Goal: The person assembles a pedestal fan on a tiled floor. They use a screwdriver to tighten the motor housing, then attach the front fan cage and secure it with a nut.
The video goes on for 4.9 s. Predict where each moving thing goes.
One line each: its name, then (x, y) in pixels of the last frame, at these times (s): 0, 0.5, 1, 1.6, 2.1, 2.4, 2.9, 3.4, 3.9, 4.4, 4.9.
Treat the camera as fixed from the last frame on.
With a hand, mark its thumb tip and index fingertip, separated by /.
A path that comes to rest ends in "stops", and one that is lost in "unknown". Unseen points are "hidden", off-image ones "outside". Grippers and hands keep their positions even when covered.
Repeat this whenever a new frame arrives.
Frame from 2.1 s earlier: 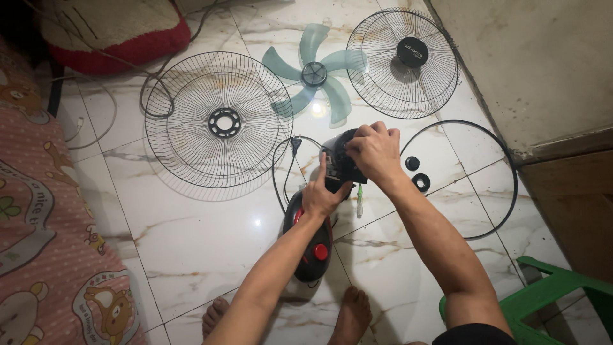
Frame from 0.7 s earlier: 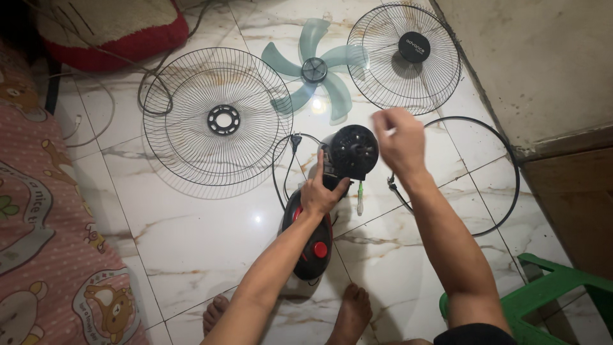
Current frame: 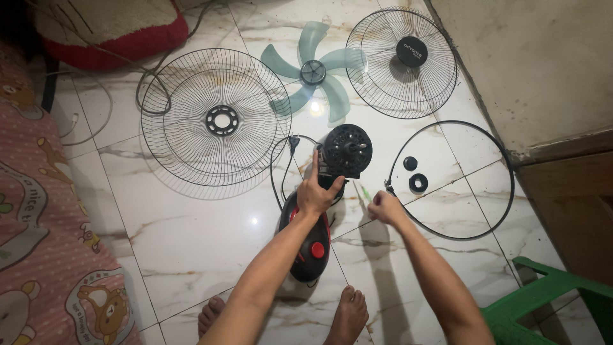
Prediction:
green and clear screwdriver: (368, 196) (391, 148) (367, 141) (365, 143) (363, 142) (362, 141) (348, 137) (351, 145) (345, 144) (345, 145) (353, 148)
left hand: (344, 179)/(313, 149) (346, 179)/(315, 149) (347, 179)/(316, 149) (347, 179)/(317, 148) (348, 179)/(317, 149) (347, 179)/(317, 149) (347, 178)/(315, 148) (350, 180)/(319, 147) (350, 180)/(319, 148) (353, 182)/(325, 148) (355, 186)/(331, 149)
right hand: (367, 204)/(374, 203) (385, 153)/(390, 141) (365, 142)/(367, 138) (360, 145)/(361, 141) (359, 145)/(359, 140) (357, 145)/(358, 136) (357, 141)/(363, 135) (362, 152)/(377, 138) (351, 144)/(372, 142) (359, 147)/(367, 142) (370, 145)/(370, 142)

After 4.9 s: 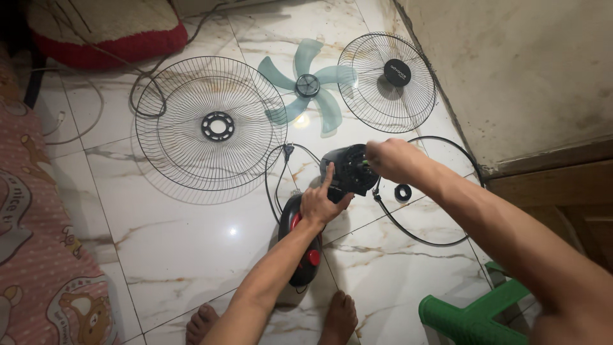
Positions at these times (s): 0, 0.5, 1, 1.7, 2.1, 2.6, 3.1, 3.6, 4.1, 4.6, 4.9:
right hand: (372, 159)/(371, 157) (376, 173)/(370, 168) (376, 163)/(376, 156) (370, 159)/(378, 169) (379, 166)/(377, 162) (359, 155)/(370, 158) (374, 159)/(379, 158) (373, 163)/(376, 162) (371, 168)/(380, 171) (372, 164)/(369, 159) (371, 161)/(369, 158)

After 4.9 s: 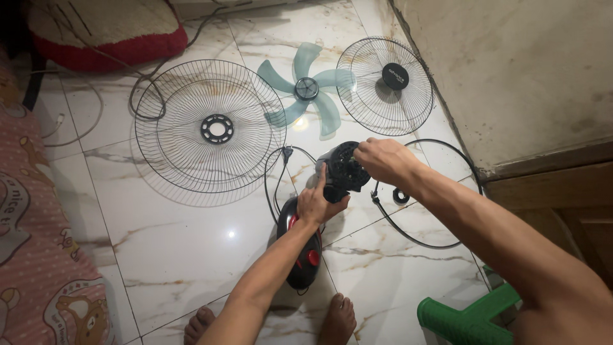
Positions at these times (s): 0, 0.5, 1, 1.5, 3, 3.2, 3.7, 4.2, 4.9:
green and clear screwdriver: (356, 158) (361, 159) (356, 157) (349, 156) hidden hidden hidden hidden (392, 156)
right hand: (368, 161)/(366, 158) (363, 154)/(373, 159) (366, 159)/(362, 156) (362, 159)/(359, 157) (366, 163)/(366, 163) (361, 161)/(363, 164) (351, 155)/(360, 159) (352, 158)/(357, 159) (387, 160)/(394, 153)

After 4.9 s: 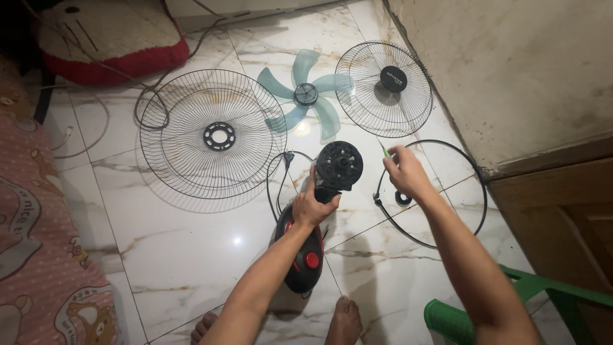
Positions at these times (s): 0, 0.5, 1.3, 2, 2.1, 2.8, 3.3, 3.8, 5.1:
green and clear screwdriver: (387, 154) (352, 203) (347, 211) stops
left hand: (339, 198)/(310, 164) (336, 199)/(304, 166) (337, 202)/(308, 165) (337, 203)/(310, 166) (336, 204)/(309, 166) (334, 205)/(309, 167) (333, 206)/(308, 165) (334, 203)/(309, 167) (331, 202)/(314, 180)
right hand: (383, 159)/(390, 152) (346, 211)/(353, 204) (361, 152)/(344, 150) (346, 188)/(351, 140) (332, 196)/(353, 139) (328, 193)/(354, 140) (325, 192)/(354, 143) (335, 198)/(355, 144) (262, 158)/(266, 161)

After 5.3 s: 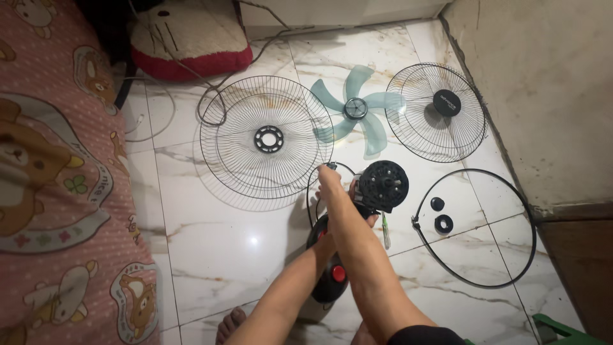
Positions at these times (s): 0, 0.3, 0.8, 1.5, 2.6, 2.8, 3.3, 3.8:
large wire fan grille with open hub: (268, 139) (268, 140) (276, 137) (340, 99) (389, 184) stops
left hand: (375, 218)/(354, 184) (379, 218)/(354, 178) (378, 222)/(354, 185) (375, 223)/(350, 187) (375, 221)/(375, 201) (377, 222)/(353, 188) (375, 219)/(377, 205) (380, 221)/(383, 208)
right hand: (319, 166)/(324, 172) (308, 174)/(305, 180) (314, 170)/(312, 172) (416, 168)/(406, 156) (462, 236)/(450, 225) (463, 236)/(449, 227) (459, 234)/(447, 227) (462, 228)/(449, 218)

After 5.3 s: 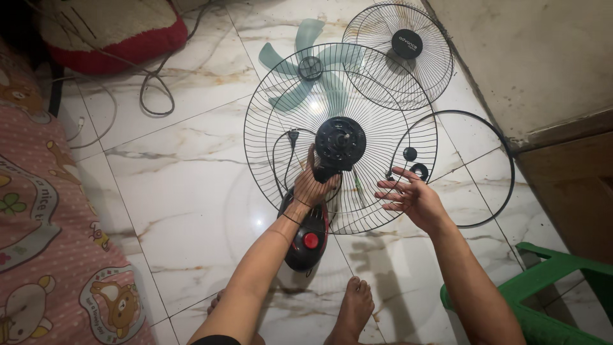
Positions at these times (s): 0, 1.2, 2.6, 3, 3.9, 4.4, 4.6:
left hand: (338, 172)/(337, 156) (341, 185)/(307, 145) (341, 183)/(310, 145) (339, 183)/(312, 147) (342, 182)/(308, 145) (341, 183)/(310, 146) (341, 183)/(320, 146)
right hand: (407, 184)/(394, 170) (401, 193)/(397, 176) (414, 175)/(410, 158) (419, 170)/(414, 151) (425, 156)/(411, 147) (430, 151)/(413, 147) (431, 149)/(412, 147)

